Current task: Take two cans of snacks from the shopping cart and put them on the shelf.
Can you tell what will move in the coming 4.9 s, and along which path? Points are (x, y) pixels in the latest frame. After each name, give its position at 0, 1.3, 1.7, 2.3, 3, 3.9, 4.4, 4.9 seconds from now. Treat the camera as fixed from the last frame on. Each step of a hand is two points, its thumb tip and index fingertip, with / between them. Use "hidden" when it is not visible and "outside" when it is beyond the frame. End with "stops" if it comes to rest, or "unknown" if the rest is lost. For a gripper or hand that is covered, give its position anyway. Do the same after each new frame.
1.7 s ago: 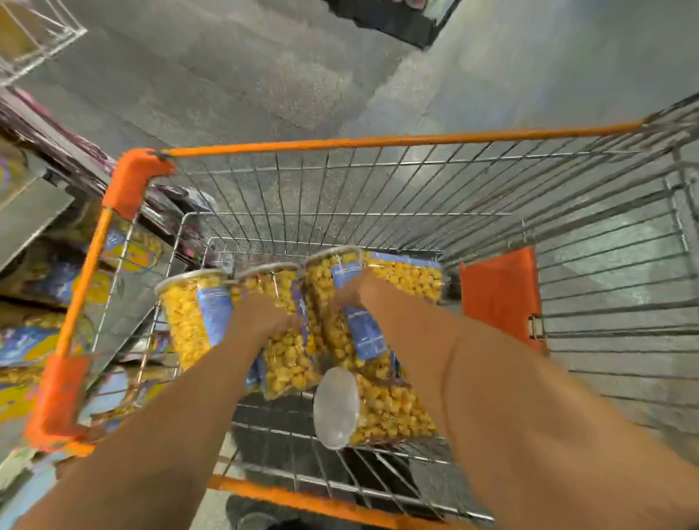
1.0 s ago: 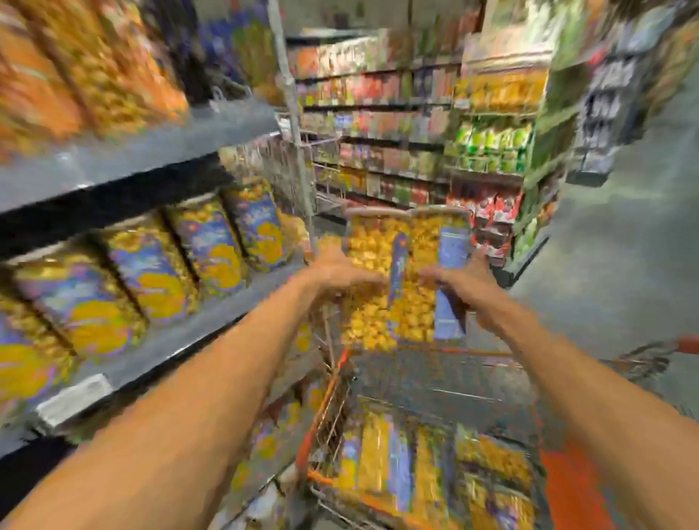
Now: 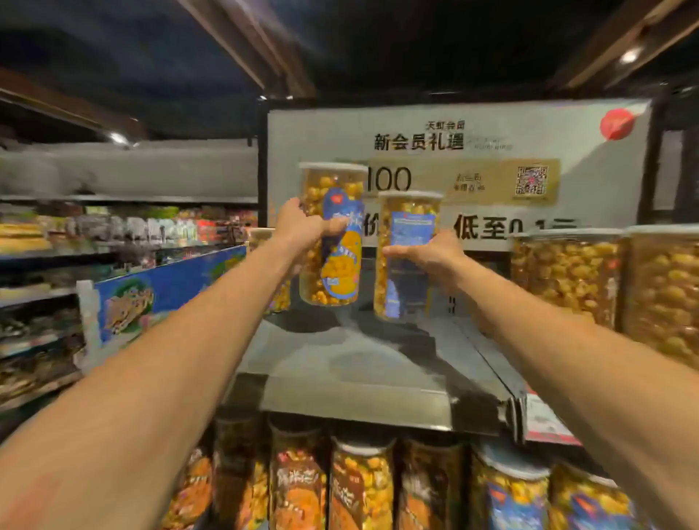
blue-label popcorn can: (332, 235) hidden (321, 275) (316, 274) hidden hidden hidden hidden
blue-label popcorn can: (406, 257) (370, 279) (368, 279) (364, 277) hidden hidden hidden hidden
blue-label popcorn can: (370, 464) (370, 464) (370, 464) (370, 464) (370, 464) (370, 464) outside outside
right hand: (372, 248)/(398, 244) (342, 277)/(389, 268) (343, 291)/(372, 277) (352, 296)/(393, 285) outside unknown

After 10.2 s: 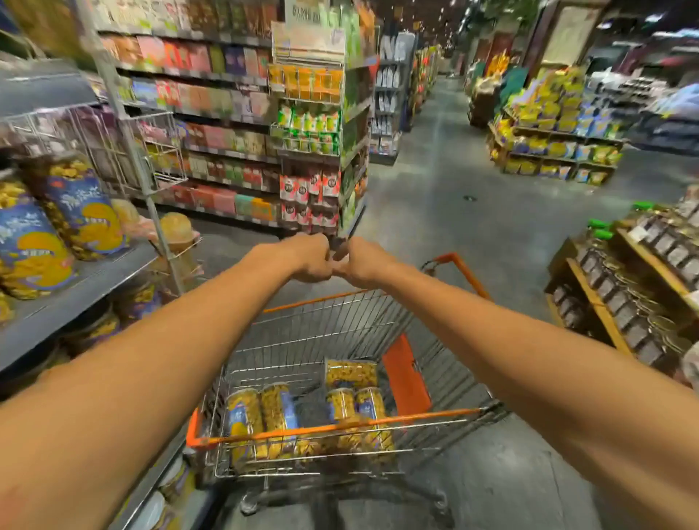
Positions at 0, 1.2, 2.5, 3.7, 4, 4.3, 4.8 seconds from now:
blue-label popcorn can: (344, 413) (347, 449) (309, 344) hidden hidden hidden hidden
blue-label popcorn can: (351, 374) (349, 387) (356, 336) hidden hidden hidden hidden
left hand: (328, 273)/(322, 270) (351, 401)/(326, 408) (320, 322)/(300, 316) unknown
right hand: (321, 265)/(338, 266) (346, 386)/(346, 366) (346, 341)/(350, 326) unknown

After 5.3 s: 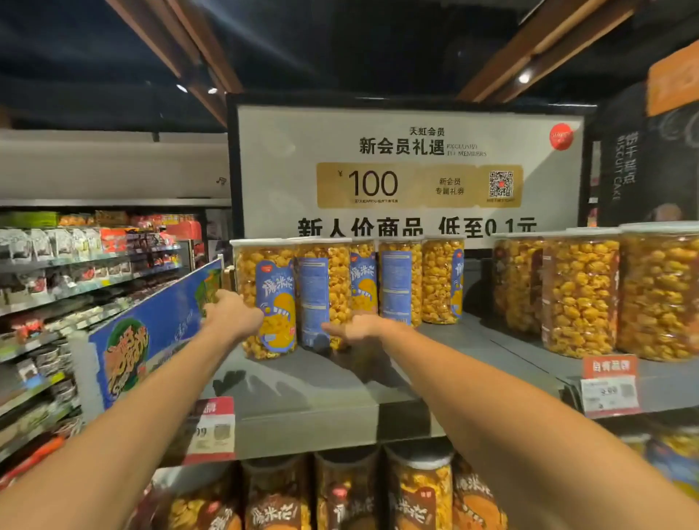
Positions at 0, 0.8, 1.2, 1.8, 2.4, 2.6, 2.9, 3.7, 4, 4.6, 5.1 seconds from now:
blue-label popcorn can: outside outside outside outside outside outside outside (558, 280) (436, 278) (396, 294) (395, 291)
blue-label popcorn can: outside outside outside outside outside outside outside (668, 285) (499, 282) (451, 293) (448, 291)
left hand: (261, 324)/(234, 314) outside outside outside outside outside outside (545, 253)/(500, 248) (461, 264)/(380, 247) (415, 292)/(346, 273) (406, 296)/(369, 302)

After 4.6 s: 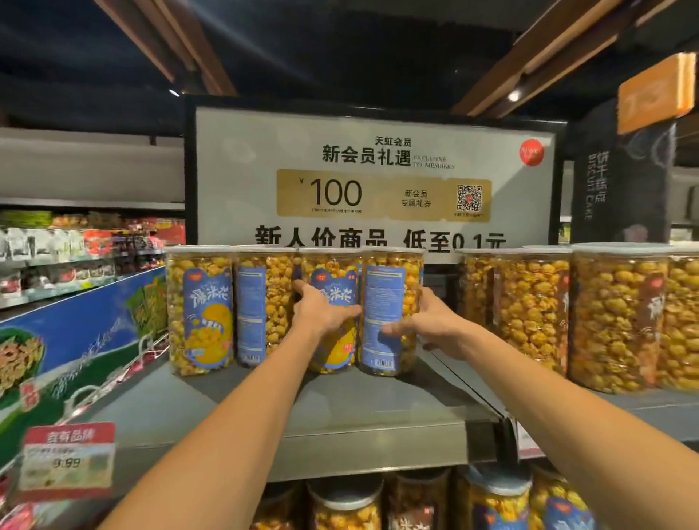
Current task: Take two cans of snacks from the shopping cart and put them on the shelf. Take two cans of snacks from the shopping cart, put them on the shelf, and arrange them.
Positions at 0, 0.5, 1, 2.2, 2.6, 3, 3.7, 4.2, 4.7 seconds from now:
left hand: (359, 308)/(290, 285) (351, 313)/(315, 317) (353, 325)/(320, 332) unknown
right hand: (374, 337)/(398, 298) (370, 319)/(402, 298) (357, 322)/(421, 285) unknown

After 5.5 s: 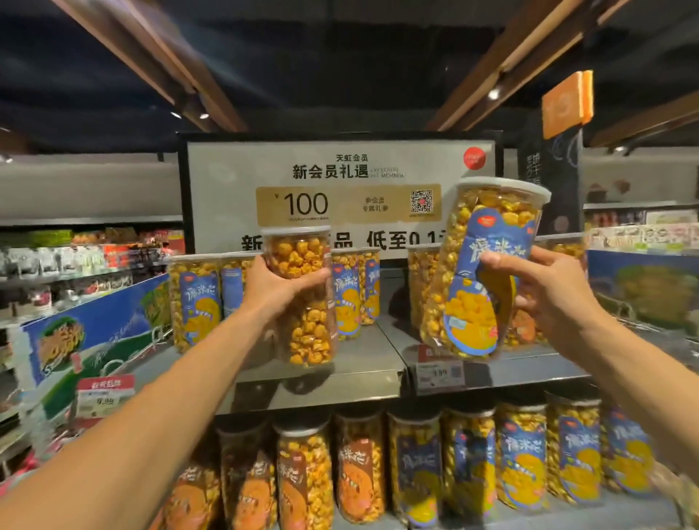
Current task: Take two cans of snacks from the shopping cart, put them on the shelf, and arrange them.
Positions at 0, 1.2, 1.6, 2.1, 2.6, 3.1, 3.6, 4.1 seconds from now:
brown-label popcorn can: (299, 295) (252, 248) (344, 235) (509, 253) (643, 290) (672, 254) (605, 283) hidden
blue-label popcorn can: (481, 268) (290, 339) (360, 294) stops
left hand: (334, 271)/(286, 256) (262, 219)/(273, 221) (360, 203)/(358, 205) (541, 229)/(478, 214) (628, 275)/(607, 258) (584, 257)/(558, 221) (487, 205)/(466, 218) (294, 216)/(287, 225)
right hand: (485, 261)/(481, 246) (282, 308)/(293, 297) (394, 247)/(381, 257) (500, 270)/(526, 233) (655, 301)/(628, 275) (632, 264)/(673, 238) (575, 281)/(581, 271) (489, 212)/(486, 198)

